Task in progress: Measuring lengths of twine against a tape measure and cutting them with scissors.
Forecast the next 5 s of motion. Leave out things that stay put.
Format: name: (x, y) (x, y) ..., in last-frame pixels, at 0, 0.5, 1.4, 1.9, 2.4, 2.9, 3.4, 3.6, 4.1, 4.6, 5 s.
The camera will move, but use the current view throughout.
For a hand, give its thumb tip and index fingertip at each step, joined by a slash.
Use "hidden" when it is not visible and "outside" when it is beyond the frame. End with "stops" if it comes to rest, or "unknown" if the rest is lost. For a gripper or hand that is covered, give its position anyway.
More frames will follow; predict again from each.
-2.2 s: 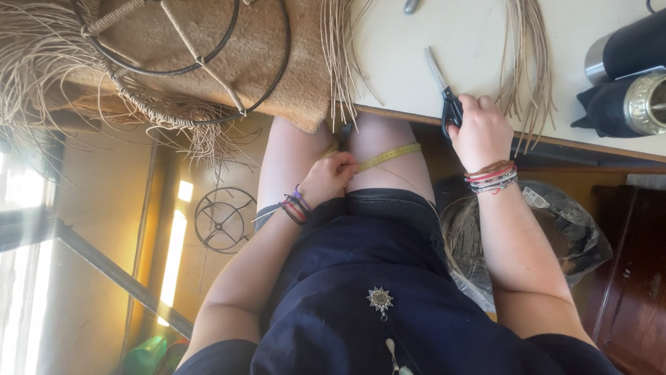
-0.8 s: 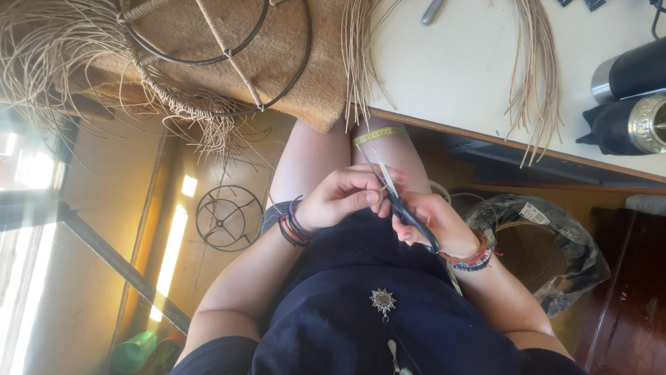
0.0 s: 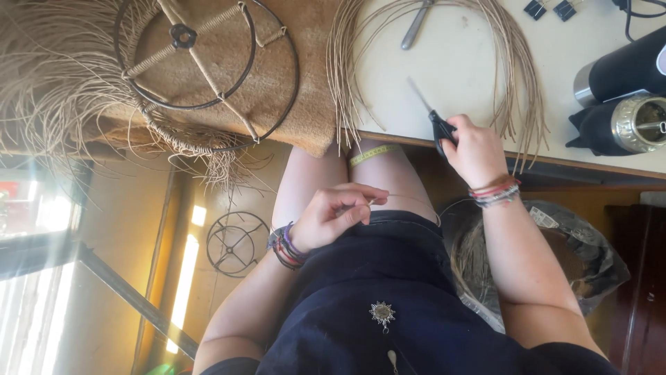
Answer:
black-handled scissors: (435, 119) (432, 125) (432, 125) (432, 125) (432, 125) (432, 125) (432, 125) (432, 125) (432, 112) (458, 114) (410, 206)
small bunch of tan twine strands: (364, 203) (367, 198) (374, 218) (375, 216) (391, 218) (388, 226) (377, 208) (367, 216) (341, 195) (328, 183) (325, 191)
left hand: (367, 208)/(365, 224) (367, 198)/(373, 209) (373, 183)/(373, 187) (260, 192)/(222, 163) (346, 233)/(353, 227) (399, 264)/(391, 199) (316, 215)/(313, 220) (358, 233)/(339, 192) (362, 190)/(360, 203) (341, 178)/(347, 191) (343, 183)/(344, 198)
right hand: (445, 143)/(451, 122) (408, 196)/(398, 209) (401, 211)/(388, 215) (435, 233)/(427, 242) (454, 221)/(445, 222) (400, 228)/(402, 230) (451, 207)/(447, 216) (417, 211)/(416, 216) (445, 135)/(448, 115) (460, 137)/(465, 105) (422, 240)/(401, 220)

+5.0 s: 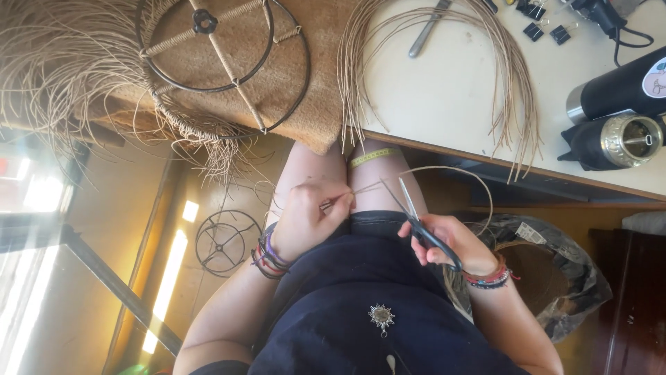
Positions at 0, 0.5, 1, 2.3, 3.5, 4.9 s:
black-handled scissors: (416, 223) (397, 214) (399, 214) (441, 119) stops
small bunch of tan twine strands: (331, 201) (338, 216) (341, 215) (348, 217) (355, 194) (378, 201)
left hand: (349, 194)/(350, 210) (361, 207)/(356, 223) (359, 209)/(357, 228) (370, 224)/(371, 238) (379, 174)/(394, 177) (297, 209)/(306, 199)
right hand: (425, 257)/(404, 234) (394, 247)/(388, 224) (393, 248)/(388, 223) (454, 141)/(456, 122) (375, 198)/(366, 190) (482, 213)/(473, 209)

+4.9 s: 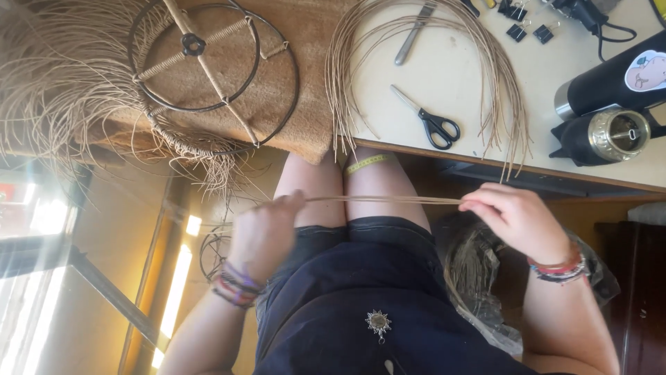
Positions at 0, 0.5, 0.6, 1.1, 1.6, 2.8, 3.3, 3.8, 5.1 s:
black-handled scissors: (426, 117) (426, 117) (426, 117) (426, 117) (431, 115) (396, 208) (407, 191) (429, 109) (428, 108)
small bunch of tan twine strands: (369, 199) (390, 215) (384, 220) (389, 212) (319, 187) (328, 202) (335, 205) (337, 207) (361, 194)
left hand: (291, 210)/(300, 200) (401, 240)/(393, 187) (388, 230)/(380, 226) (390, 224)/(387, 214) (335, 183)/(334, 193) (359, 197)/(357, 201) (354, 203)/(355, 223) (351, 208)/(356, 226) (279, 142)/(293, 143)
right hand: (472, 206)/(463, 204) (401, 219)/(400, 222) (398, 222)/(399, 226) (401, 210)/(402, 215) (439, 141)/(444, 114) (391, 239)/(384, 220) (401, 213)/(402, 212) (431, 124)/(432, 104) (384, 206)/(382, 217)

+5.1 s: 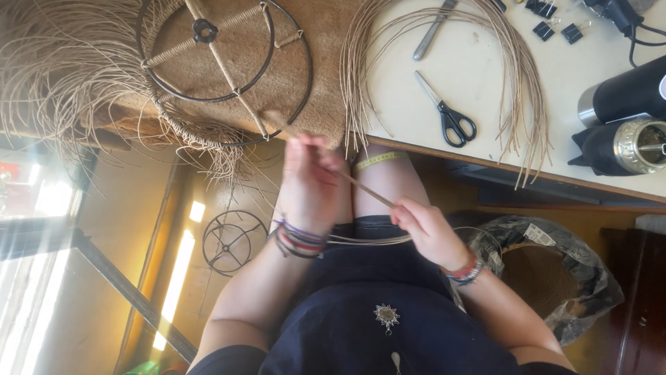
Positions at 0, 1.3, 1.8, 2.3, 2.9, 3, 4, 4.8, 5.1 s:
black-handled scissors: (444, 109) (444, 109) (444, 109) (444, 109) (441, 142) (447, 153) (407, 204) (450, 113) (450, 113)
small bunch of tan twine strands: (375, 196) (387, 205) (359, 231) (343, 215) (332, 189) (331, 190) (349, 210) (353, 207) (352, 164)
left hand: (293, 139)/(307, 141) (298, 209)/(285, 209) (414, 231)/(402, 216) (391, 201)/(385, 204) (355, 177)/(357, 181) (354, 177)/(356, 182) (386, 207)/(389, 221) (377, 211)/(378, 223) (357, 158)/(371, 163)
right hand: (397, 209)/(394, 220) (499, 216)/(497, 217) (414, 223)/(410, 225) (424, 176)/(415, 171) (452, 167)/(457, 141) (451, 182)/(453, 158) (413, 234)/(403, 231) (418, 166)/(397, 165) (410, 186)/(400, 186)

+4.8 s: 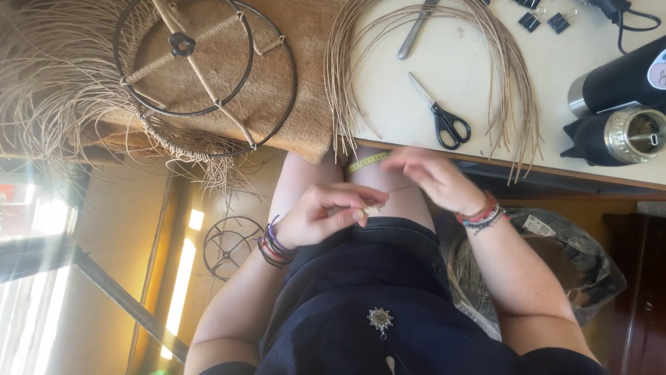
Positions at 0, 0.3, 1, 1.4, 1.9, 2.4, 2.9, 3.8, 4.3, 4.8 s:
black-handled scissors: (438, 111) (438, 111) (438, 111) (438, 111) (438, 111) (438, 111) (438, 111) (438, 111) (437, 110) (434, 220)
small bunch of tan twine strands: (338, 211) (337, 168) (361, 192) (362, 186) (380, 212) (385, 216) (355, 208) (348, 218) (318, 210) (315, 208)
left hand: (362, 214)/(365, 227) (341, 162)/(356, 166) (370, 172)/(380, 169) (311, 144)/(327, 138) (268, 168)/(223, 149) (349, 221)/(359, 213) (246, 209)/(252, 204) (395, 218)/(387, 203) (356, 193)/(350, 204) (351, 191)/(345, 197)
right hand: (405, 166)/(383, 165) (398, 186)/(388, 187) (370, 192)/(363, 195) (382, 194)/(374, 212) (447, 215)/(432, 207) (442, 213)/(424, 203) (474, 215)/(477, 222) (402, 207)/(386, 199) (448, 143)/(450, 109) (441, 255)/(425, 223)

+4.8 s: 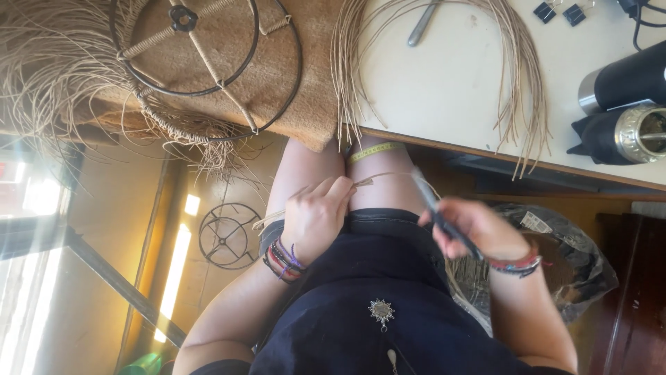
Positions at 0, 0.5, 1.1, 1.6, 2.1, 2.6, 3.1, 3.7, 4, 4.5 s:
black-handled scissors: (439, 218) (400, 211) (391, 222) (438, 120) (430, 110) stops
small bunch of tan twine strands: (317, 201) (325, 214) (334, 223) (335, 213) (337, 188) (362, 186) (365, 195) (356, 218) (357, 225) (366, 196)
left hand: (355, 185)/(349, 191) (376, 204)/(369, 208) (367, 228)/(357, 246) (358, 211)/(356, 229) (349, 180)/(361, 197) (363, 168)/(384, 171) (301, 141)/(321, 146) (244, 179)/(198, 151) (406, 229)/(398, 203) (291, 197)/(283, 199)
right hand: (443, 252)/(427, 220) (393, 241)/(387, 219) (395, 254)/(388, 233) (442, 146)/(452, 117) (405, 185)/(398, 200) (369, 193)/(358, 190) (380, 201)/(377, 221) (436, 230)/(450, 236) (416, 221)/(396, 213) (467, 206)/(446, 191)

